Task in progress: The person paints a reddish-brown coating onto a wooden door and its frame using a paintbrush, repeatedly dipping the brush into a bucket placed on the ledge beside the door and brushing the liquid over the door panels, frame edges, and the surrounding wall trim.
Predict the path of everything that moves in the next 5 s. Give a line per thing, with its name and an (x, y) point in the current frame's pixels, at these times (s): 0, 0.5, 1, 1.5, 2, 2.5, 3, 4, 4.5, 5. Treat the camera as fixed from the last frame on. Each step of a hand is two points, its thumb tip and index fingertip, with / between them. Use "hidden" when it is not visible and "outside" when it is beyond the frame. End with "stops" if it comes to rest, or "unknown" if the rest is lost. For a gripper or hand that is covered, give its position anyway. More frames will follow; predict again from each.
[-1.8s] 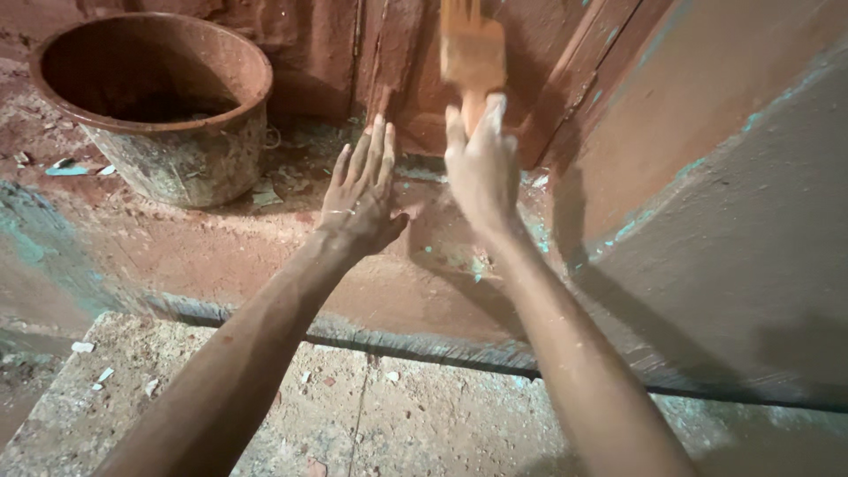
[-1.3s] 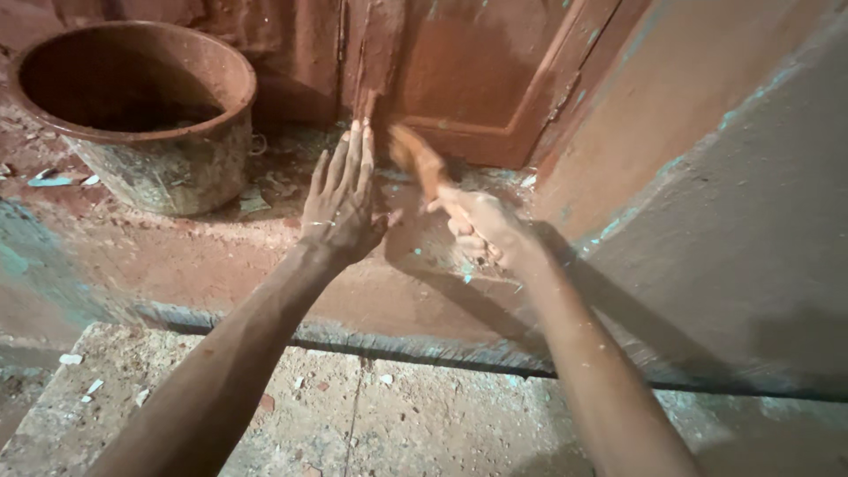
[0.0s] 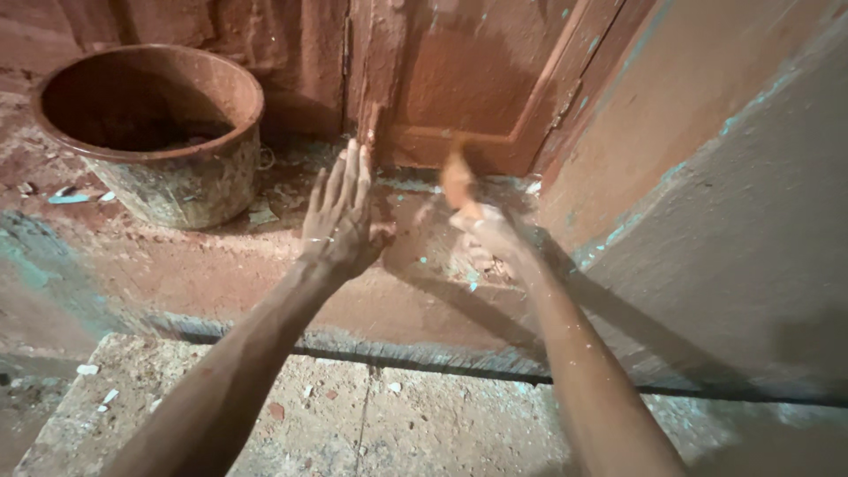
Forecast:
orange paintbrush: (460, 187) (547, 180) (390, 188) (557, 194) (411, 185) (501, 185) (511, 180) (568, 199) (422, 193) (483, 160)
left hand: (393, 231)/(358, 148) (394, 237)/(357, 151) (373, 227)/(347, 148) (373, 229)/(355, 150) (367, 229)/(348, 147) (367, 230)/(348, 151) (367, 230)/(349, 151) (372, 230)/(351, 150) (372, 225)/(345, 145) (386, 220)/(355, 138)
right hand: (455, 218)/(457, 219) (527, 199)/(512, 212) (393, 220)/(404, 218) (527, 222)/(536, 231) (427, 220)/(438, 213) (484, 212)/(487, 222) (505, 220)/(509, 225) (537, 221)/(539, 238) (442, 227)/(448, 236) (464, 197)/(471, 198)

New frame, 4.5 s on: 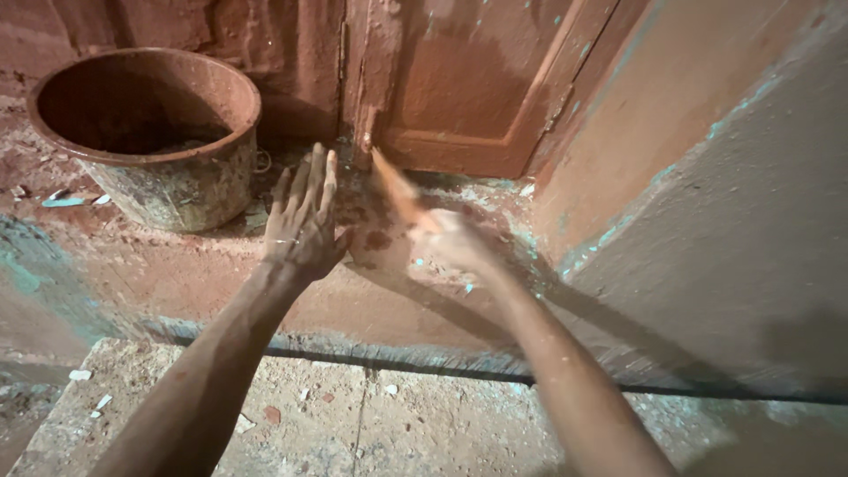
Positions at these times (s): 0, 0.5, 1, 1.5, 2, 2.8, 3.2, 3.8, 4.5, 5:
orange paintbrush: (403, 197) (460, 166) (524, 186) (396, 194) (514, 203) (485, 171) (394, 202) (441, 71) (519, 169) (392, 180)
left hand: (355, 228)/(328, 152) (368, 224)/(337, 146) (363, 225)/(331, 153) (354, 232)/(324, 160) (348, 232)/(307, 161) (350, 223)/(302, 157) (350, 230)/(307, 161) (366, 226)/(326, 156) (358, 234)/(322, 161) (353, 235)/(322, 165)
right hand: (423, 229)/(428, 238) (443, 200)/(450, 202) (491, 212)/(494, 220) (417, 231)/(421, 230) (482, 233)/(492, 244) (476, 218)/(475, 223) (396, 242)/(401, 249) (428, 124)/(428, 129) (490, 191)/(489, 201) (407, 217)/(413, 213)

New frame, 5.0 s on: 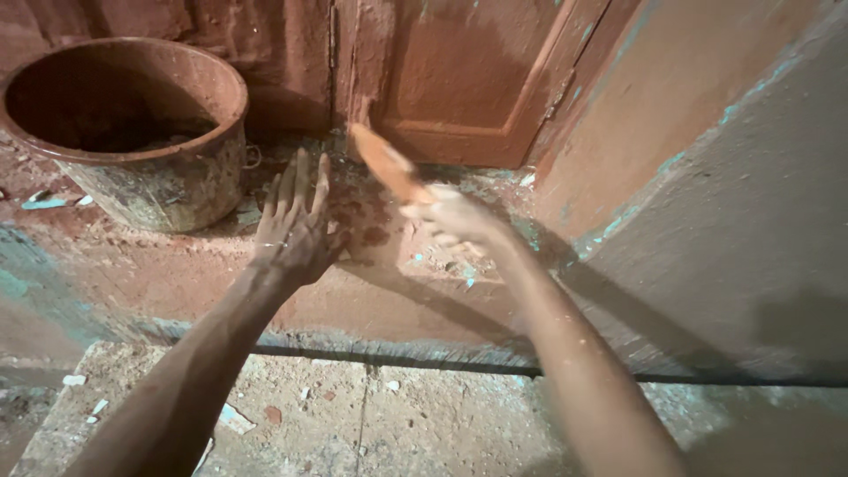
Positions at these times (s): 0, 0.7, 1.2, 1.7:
orange paintbrush: (392, 170) (395, 185) (526, 180) (424, 146)
right hand: (409, 208)/(414, 203) (412, 219)/(414, 211) (505, 204)/(511, 220) (451, 179)/(443, 195)

